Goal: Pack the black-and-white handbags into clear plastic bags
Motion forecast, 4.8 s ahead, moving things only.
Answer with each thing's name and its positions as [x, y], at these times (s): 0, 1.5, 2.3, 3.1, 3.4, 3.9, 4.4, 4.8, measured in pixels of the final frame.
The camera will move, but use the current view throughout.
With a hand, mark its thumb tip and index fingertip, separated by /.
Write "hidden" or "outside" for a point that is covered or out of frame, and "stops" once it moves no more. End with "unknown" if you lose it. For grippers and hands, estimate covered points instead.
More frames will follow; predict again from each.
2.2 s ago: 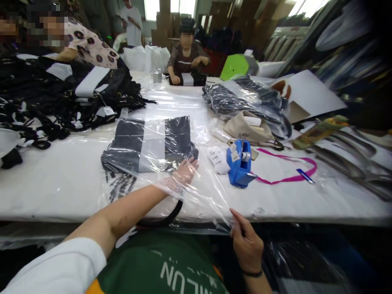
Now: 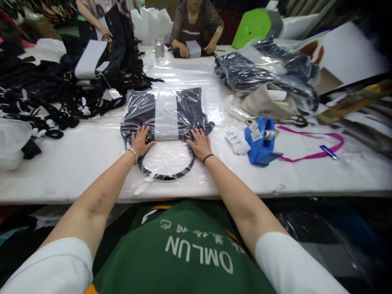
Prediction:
black handbag with white band: [166, 117] [166, 117] [166, 117] [179, 123] [174, 121] [169, 121] [167, 122] [162, 122]
left hand: [155, 141]/[148, 127] [111, 187]/[106, 182] [167, 144]/[167, 142] [174, 151]/[172, 152] [172, 148]/[168, 151] stops
right hand: [189, 141]/[192, 131] [138, 159]/[148, 144] [154, 151]/[152, 152] [175, 147]/[171, 154] [170, 174]/[169, 174] [175, 161]/[170, 155] [177, 148]/[178, 151] [180, 153]/[178, 145]

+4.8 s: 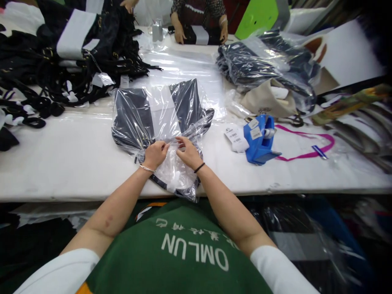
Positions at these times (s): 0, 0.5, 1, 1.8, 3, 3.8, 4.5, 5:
black handbag with white band: [162, 116] [161, 116] [158, 122] [156, 121] [161, 117] [161, 118] [157, 120] [152, 127]
clear plastic bag: [164, 129] [163, 130] [159, 131] [159, 130] [164, 130] [163, 131] [155, 134] [145, 134]
left hand: [169, 145]/[166, 149] [168, 145]/[165, 149] [167, 146]/[163, 149] [167, 145]/[163, 148] [169, 147]/[166, 150] [170, 147]/[166, 151] [151, 149]/[146, 153] [177, 143]/[177, 133]
right hand: [178, 149]/[176, 140] [180, 168]/[177, 168] [289, 145]/[276, 148] [281, 147]/[286, 140] [187, 146]/[188, 137] [177, 151]/[175, 145] [164, 165]/[165, 172] [224, 149]/[214, 147]

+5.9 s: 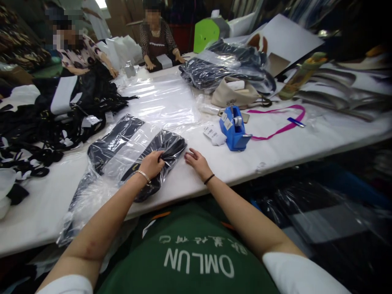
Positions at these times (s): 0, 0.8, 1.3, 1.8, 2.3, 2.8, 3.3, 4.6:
black handbag with white band: [132, 154] [131, 157] [131, 158] [132, 156] [127, 161] [128, 159] [129, 157] [133, 156]
left hand: [161, 159]/[165, 152] [171, 165]/[174, 153] [174, 169]/[175, 157] [173, 168]/[178, 158] [174, 170]/[182, 160] [173, 169]/[181, 159] [174, 169]/[182, 159] [173, 160]/[179, 153]
right hand: [186, 155]/[187, 150] [178, 154]/[177, 156] [176, 157]/[177, 153] [181, 156]/[186, 146] [210, 144]/[209, 145] [250, 125]/[246, 131] [236, 148]/[239, 152] [179, 162]/[181, 160]

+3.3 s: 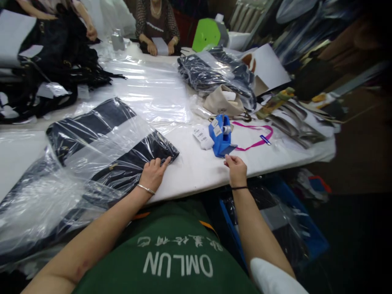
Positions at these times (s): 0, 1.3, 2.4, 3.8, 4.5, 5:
black handbag with white band: [107, 147] [114, 148] [111, 163] [100, 159] [96, 161] [93, 167]
clear plastic bag: [95, 158] [102, 158] [96, 172] [101, 153] [98, 155] [96, 160]
left hand: [160, 167]/[169, 157] [162, 158]/[169, 150] [155, 198]/[164, 188] [149, 181]/[158, 166] [142, 189]/[153, 172] [144, 192]/[147, 173]
right hand: [223, 153]/[223, 156] [168, 160]/[170, 158] [153, 144]/[157, 151] [161, 165]/[162, 156] [148, 168]/[155, 173] [150, 165]/[154, 175]

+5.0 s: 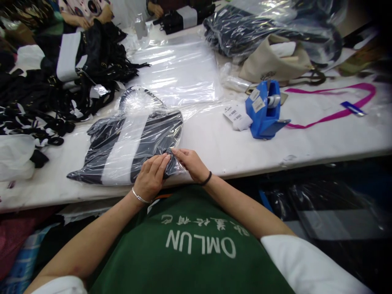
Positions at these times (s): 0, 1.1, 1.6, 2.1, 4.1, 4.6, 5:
black handbag with white band: [126, 149] [130, 151] [130, 151] [129, 149] [155, 146] outside hidden
clear plastic bag: [127, 144] [131, 144] [132, 145] [129, 144] [156, 143] outside hidden
left hand: [168, 174]/[169, 156] [171, 177]/[183, 168] stops
right hand: [172, 148]/[178, 159] [294, 106]/[282, 111] [268, 135]/[271, 141] [176, 166]/[186, 163] [186, 152]/[190, 145] unknown

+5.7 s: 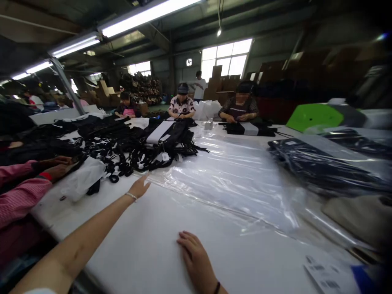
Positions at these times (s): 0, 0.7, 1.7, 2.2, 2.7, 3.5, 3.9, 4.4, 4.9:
black handbag with white band: [160, 131] [162, 133] [182, 233] [195, 241] [206, 279] [206, 283] [209, 289] [207, 279] [210, 282]
left hand: [149, 182]/[149, 175] [155, 159]/[152, 159] outside [156, 237]/[152, 224] [152, 252]/[155, 242] [161, 221]/[166, 216] [169, 202]/[166, 204] [169, 206]/[166, 205] [165, 208]/[167, 203]
right hand: [183, 246]/[176, 241] [186, 250]/[179, 241] [241, 268]/[235, 263] outside unknown

